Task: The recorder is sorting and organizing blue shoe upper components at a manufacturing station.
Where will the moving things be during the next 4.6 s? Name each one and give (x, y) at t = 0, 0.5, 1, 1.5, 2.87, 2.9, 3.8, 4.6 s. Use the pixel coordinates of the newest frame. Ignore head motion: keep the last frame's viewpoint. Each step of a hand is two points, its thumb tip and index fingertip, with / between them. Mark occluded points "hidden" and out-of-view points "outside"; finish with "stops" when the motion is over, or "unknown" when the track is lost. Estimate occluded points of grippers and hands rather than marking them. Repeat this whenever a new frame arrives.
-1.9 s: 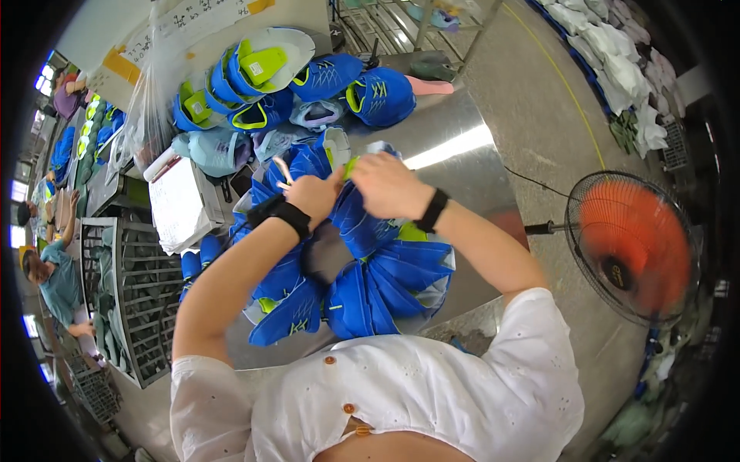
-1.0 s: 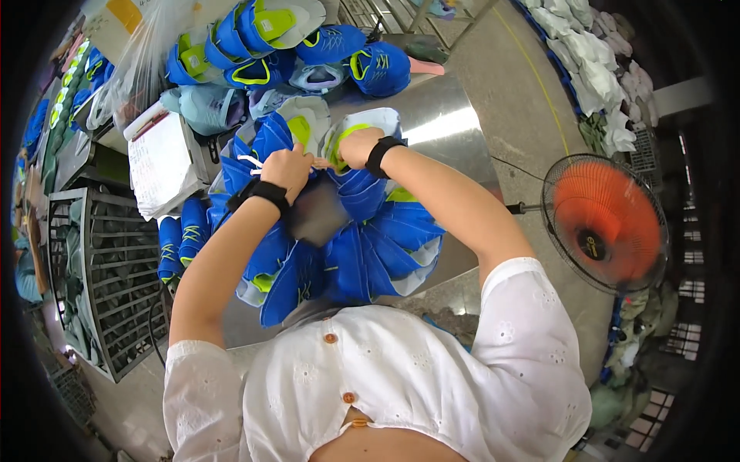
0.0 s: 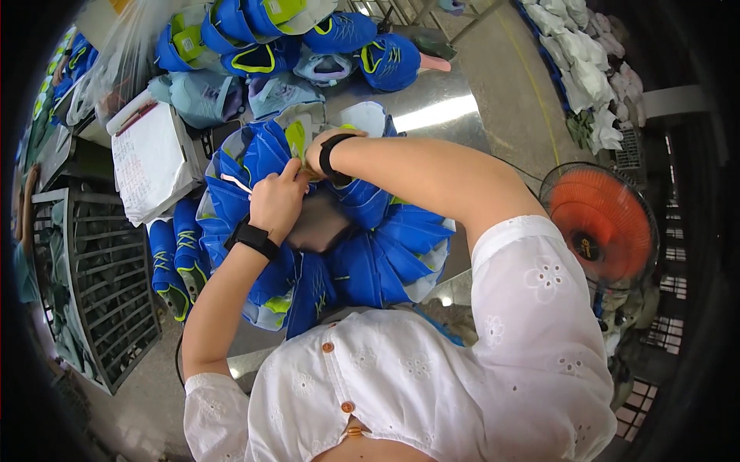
strung bundle of blue shoe uppers: (387, 240) (387, 240) (387, 240) (387, 240) (387, 240) (387, 240) (395, 225) (399, 226)
bunched pink cord: (237, 184) (262, 173) (247, 170) (239, 174) (300, 175) (304, 172) (288, 111) (301, 136)
long pink cord: (332, 163) (347, 160) (318, 162) (307, 163) (319, 161) (318, 161) (403, 102) (455, 118)
left hand: (298, 189)/(299, 181) (314, 180)/(309, 182) (311, 177)/(312, 173) (302, 161)/(293, 159) (310, 161)/(301, 158) (308, 150)/(299, 146) (282, 68)/(291, 77) (299, 92)/(290, 89)
right hand: (317, 173)/(327, 158) (351, 144)/(353, 155) (331, 152)/(327, 161) (331, 171)/(335, 170) (334, 166)/(334, 166) (333, 167)/(332, 166) (394, 105)/(389, 119) (442, 117)/(430, 130)

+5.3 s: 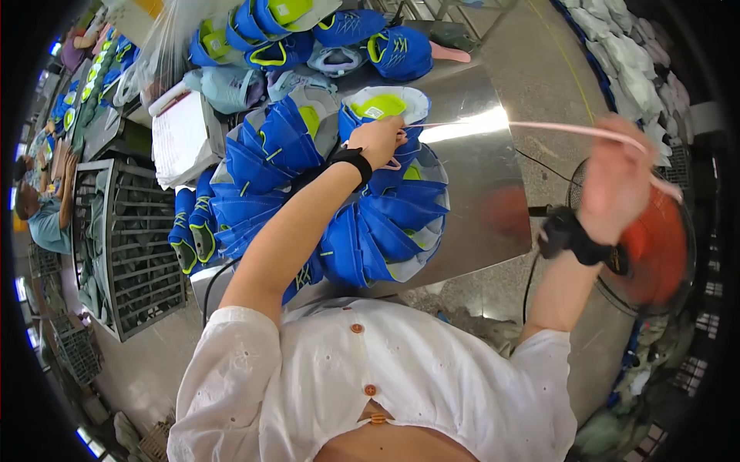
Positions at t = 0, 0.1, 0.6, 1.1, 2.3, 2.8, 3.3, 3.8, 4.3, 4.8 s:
long stack of blue shoe uppers: (252, 196) (252, 196) (252, 196) (255, 211) (256, 205) (264, 209) (264, 216) (265, 211) (238, 214) (123, 248)
strung bundle of blue shoe uppers: (395, 208) (402, 207) (404, 183) stops
bunched pink cord: (392, 163) (395, 160) (266, 265) (272, 280) (288, 288) (279, 278) (275, 282) (278, 286) (254, 293) (142, 311)
long pink cord: (555, 127) (578, 168) (317, 260) stops
left hand: (410, 138)/(408, 128) (404, 133)/(403, 125) (267, 244)/(270, 225) (279, 278)/(266, 281) (276, 274)/(249, 271) (292, 279)/(275, 254) (275, 271)/(268, 244) (278, 278)/(259, 245) (262, 292)/(231, 244) (136, 305)/(122, 263)
right hand: (654, 160)/(638, 157) (693, 233)/(682, 237) (475, 233)/(472, 227) (331, 252)/(338, 222) (343, 264)/(326, 244) (247, 172)/(250, 138) (263, 181)/(275, 160) (271, 156)/(293, 117) (270, 168)/(289, 156) (114, 218)/(133, 205)

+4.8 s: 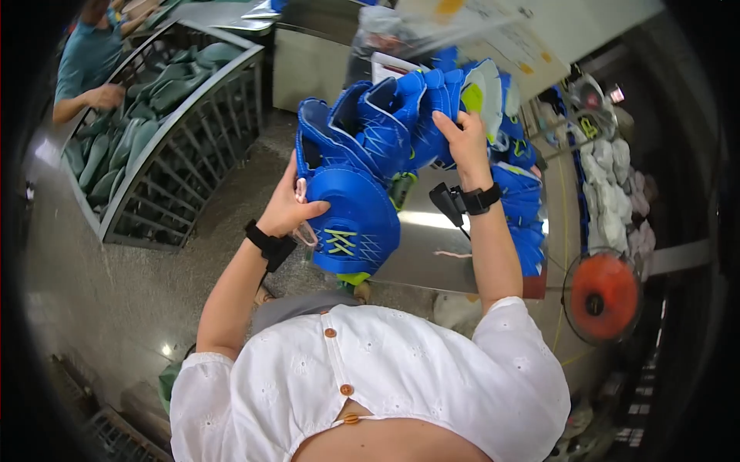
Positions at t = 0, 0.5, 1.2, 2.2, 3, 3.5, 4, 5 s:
long stack of blue shoe uppers: (370, 136) (232, 125) (281, 28) outside outside outside stops
pair of blue shoes on lasts: (401, 191) (401, 191) (401, 191) (401, 191) (401, 191) (401, 191) (389, 173) outside
bunched pink cord: (304, 219) (184, 230) (227, 108) outside outside outside (285, 59) (244, 49)
left hand: (329, 204)/(311, 146) (203, 237)/(180, 187) (239, 102)/(229, 79) outside outside outside (295, 60)/(305, 57) (250, 46)/(254, 43)
right hand: (432, 114)/(441, 124) (263, 133)/(268, 108) (301, 21)/(306, 12) outside outside (351, 198)/(386, 184) (363, 201)/(390, 194) (319, 3)/outside

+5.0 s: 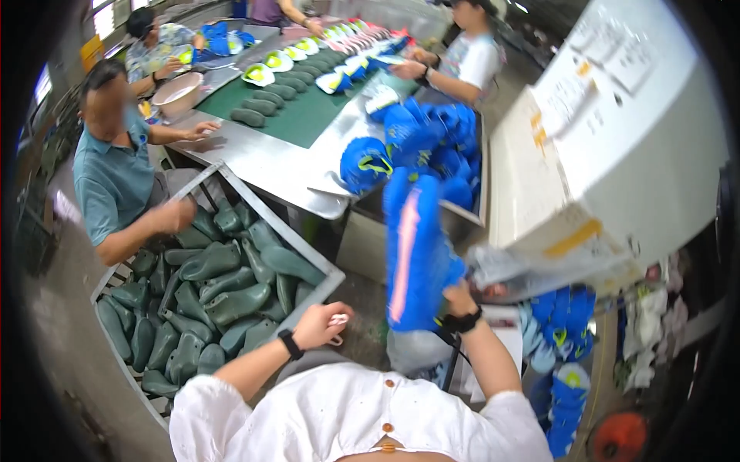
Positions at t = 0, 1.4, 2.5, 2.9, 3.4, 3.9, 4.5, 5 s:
strung bundle of blue shoe uppers: (567, 407) (567, 407) (567, 407) (567, 407) (567, 407) (557, 417) (556, 420) (550, 422)
small stack of blue shoe uppers: hidden hidden (563, 365) (563, 365) (555, 374) (555, 368) (556, 363) (532, 371)
pair of blue shoes on lasts: (416, 248) (269, 156) stops
bunched pink cord: (338, 325) (262, 312) (450, 435) (462, 424) (558, 384) (554, 384) (556, 377) (512, 415)
long pink cord: (510, 452) (510, 452) (510, 452) (510, 452) (510, 452) (510, 452) (510, 452) (546, 376)
left hand: (344, 321)/(349, 315) (271, 306)/(271, 302) (442, 438)/(453, 434) (454, 429)/(460, 422) (557, 387)/(567, 372) (557, 388)/(556, 379) (565, 370)/(563, 367) (519, 404)/(521, 399)
right hand: (441, 291)/(432, 258) (265, 229)/(261, 231) outside outside outside (559, 439)/(566, 432) (558, 392)/(562, 389) (570, 386)/(566, 389)

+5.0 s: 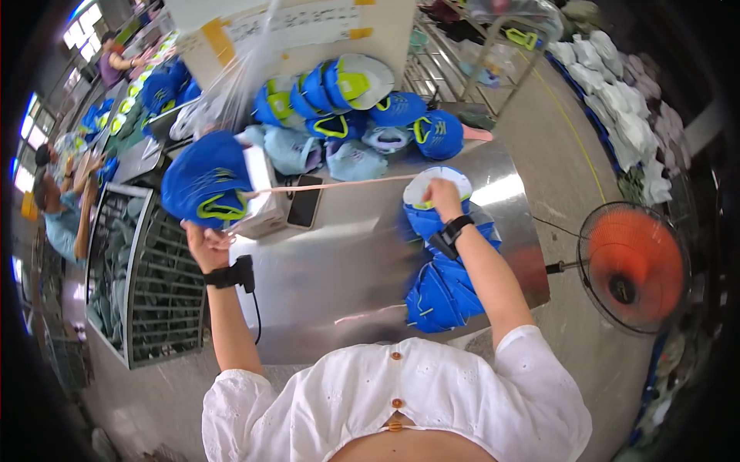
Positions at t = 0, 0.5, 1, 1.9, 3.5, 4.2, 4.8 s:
strung bundle of blue shoe uppers: (453, 256) (451, 257) (451, 257) (451, 257) (438, 260) (435, 259) (315, 357)
small stack of blue shoe uppers: (208, 179) (209, 274) (355, 173) (408, 224) (471, 161) stops
bunched pink cord: (222, 240) (219, 329) (330, 214) (373, 286) hidden (345, 286) (233, 411)
long pink cord: (335, 185) (425, 177) (459, 229) hidden (444, 224) (386, 326) (387, 376)
left hand: (189, 218)/(198, 213) (194, 315)/(205, 302) (321, 183)/(329, 180) (358, 245)/(381, 252) (431, 230)/(435, 218) (346, 274)/(351, 279) (211, 401)/(221, 404)
right hand: (427, 187)/(428, 195) (462, 161)/(462, 161) (478, 254)/(485, 244) (436, 258)/(442, 227) (476, 245)/(471, 236) (404, 333)/(405, 330) (415, 342)/(407, 344)

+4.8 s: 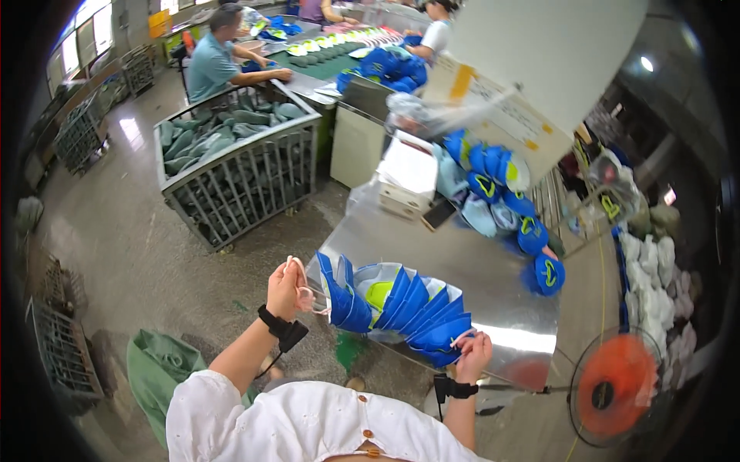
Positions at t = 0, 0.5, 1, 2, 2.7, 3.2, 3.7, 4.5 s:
strung bundle of blue shoe uppers: (399, 306) (127, 275) (95, 254) (115, 152) (125, 112) (158, 77) (182, 63) (272, 20)
bunched pink cord: (301, 286) (130, 331) (98, 327) (104, 169) hidden hidden hidden hidden
long pink cord: (460, 340) (186, 235) (122, 209) (135, 155) (137, 114) (166, 86) (192, 66) (262, 24)
left hand: (292, 262)/(298, 272) (118, 320)/(123, 324) (87, 331)/(92, 330) (103, 163)/(104, 165) (117, 133)/(116, 134) (149, 89)/(150, 90) (174, 75)/(175, 74) (263, 17)/(263, 19)
right hand: (482, 335)/(473, 335) (180, 228)/(179, 237) (108, 190)/(107, 195) (138, 153)/(140, 155) (135, 102)/(137, 104) (162, 74)/(163, 77) (190, 54)/(189, 56) (257, 24)/(257, 26)

